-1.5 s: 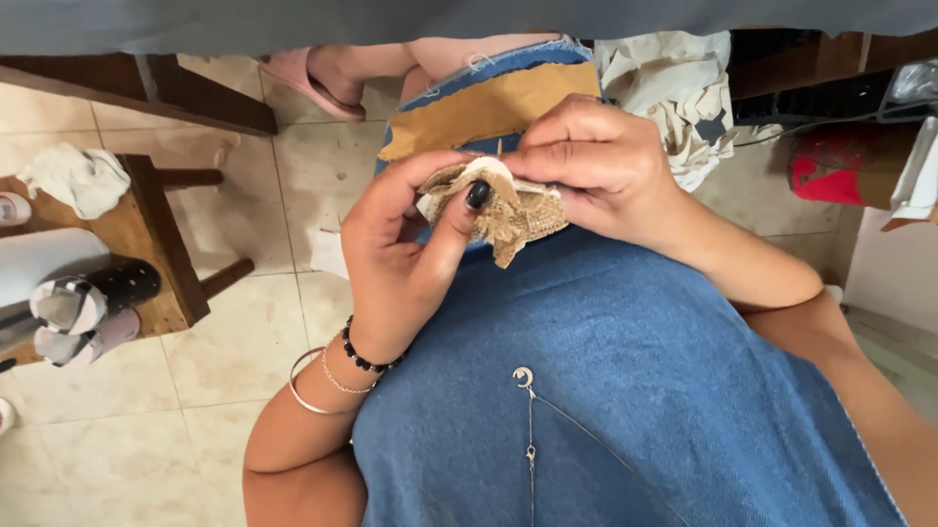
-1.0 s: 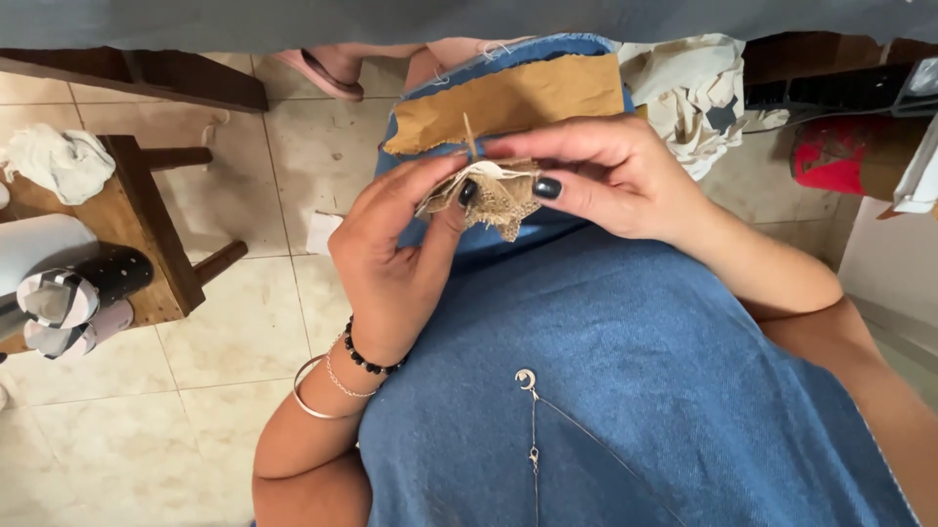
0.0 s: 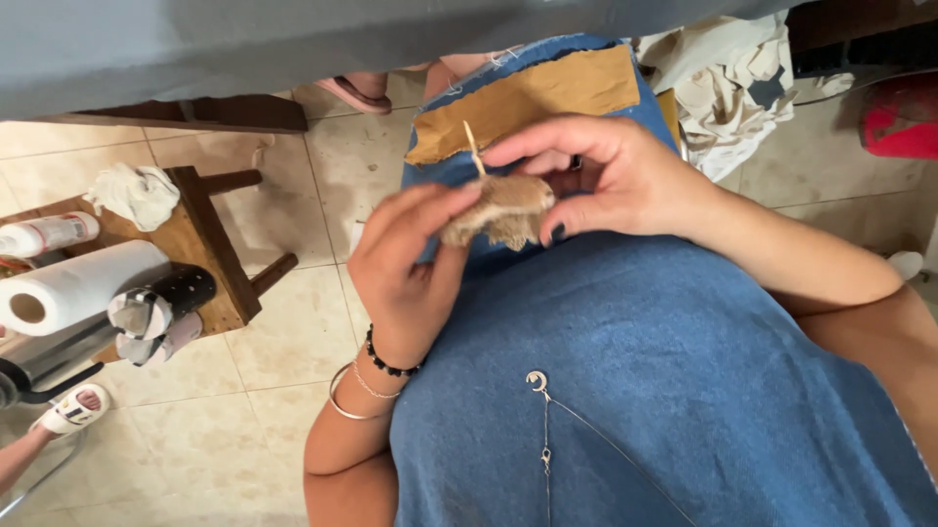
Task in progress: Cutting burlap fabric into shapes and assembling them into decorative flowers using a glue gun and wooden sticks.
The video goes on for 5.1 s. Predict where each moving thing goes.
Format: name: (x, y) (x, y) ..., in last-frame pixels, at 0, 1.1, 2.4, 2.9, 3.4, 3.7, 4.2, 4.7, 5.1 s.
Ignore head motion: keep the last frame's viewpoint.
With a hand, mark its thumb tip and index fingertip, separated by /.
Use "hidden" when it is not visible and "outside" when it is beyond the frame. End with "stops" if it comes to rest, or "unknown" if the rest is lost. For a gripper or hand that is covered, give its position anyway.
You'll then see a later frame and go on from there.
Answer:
burlap and white fabric flower on a stick: (498, 209) (472, 184) hidden outside outside outside outside hidden (419, 155)
left hand: (461, 212)/(468, 193) (454, 191)/(438, 149) unknown
right hand: (542, 238)/(498, 156) (574, 124)/(479, 147) outside outside outside outside outside outside outside/(903, 39)

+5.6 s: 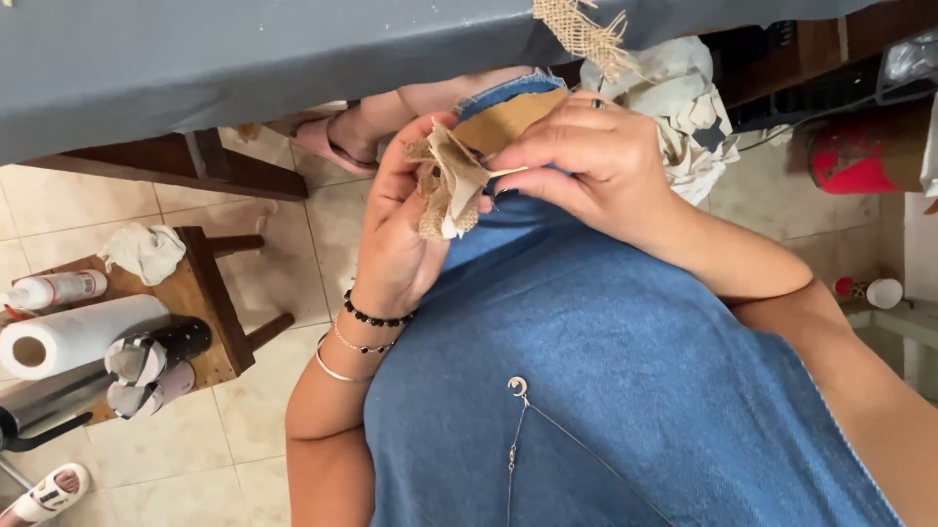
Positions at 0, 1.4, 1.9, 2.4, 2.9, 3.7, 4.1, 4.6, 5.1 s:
burlap and white fabric flower on a stick: (451, 181) (450, 171) (452, 189) (460, 189) (462, 196) (502, 137) (492, 194) (487, 207) (484, 202)
left hand: (440, 175)/(443, 120) (442, 183)/(451, 105) (461, 229)/(442, 130) (469, 224)/(468, 142) (468, 226)/(457, 136) (496, 224)/(424, 106) (510, 212)/(475, 137) (531, 253)/(468, 144) (527, 229)/(481, 161)
right hand: (498, 187)/(497, 157) (485, 189)/(493, 165) (495, 187)/(493, 173) (495, 187)/(502, 183) (499, 186)/(500, 182) (523, 159)/(497, 140) (503, 204)/(477, 171) (500, 203)/(480, 195) (520, 175)/(493, 148)

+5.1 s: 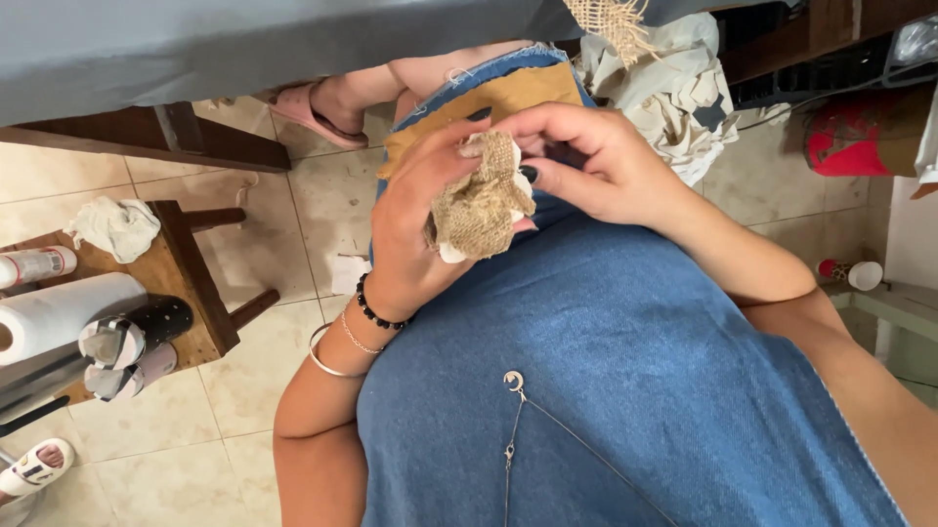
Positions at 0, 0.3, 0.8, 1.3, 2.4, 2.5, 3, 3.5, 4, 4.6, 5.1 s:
burlap and white fabric flower on a stick: (482, 198) (482, 191) (487, 200) (499, 203) (511, 214) (510, 215) (510, 203) (508, 243) (504, 249) (520, 249) (524, 235)
left hand: (528, 228)/(481, 156) (519, 211)/(487, 154) (513, 207)/(494, 176) (498, 185)/(517, 164) (512, 193)/(535, 177) (513, 193)/(536, 177) (498, 197)/(513, 172) (526, 255)/(531, 186) (523, 264)/(524, 206) (516, 230)/(535, 220) (514, 215)/(528, 212)
right hand: (521, 169)/(493, 138) (535, 177)/(508, 131) (525, 191)/(510, 142) (521, 162)/(519, 158) (526, 169)/(536, 160) (524, 169)/(537, 163) (578, 139)/(606, 129) (559, 195)/(534, 217) (557, 196)/(536, 229) (568, 200)/(560, 230) (569, 230)/(567, 209)

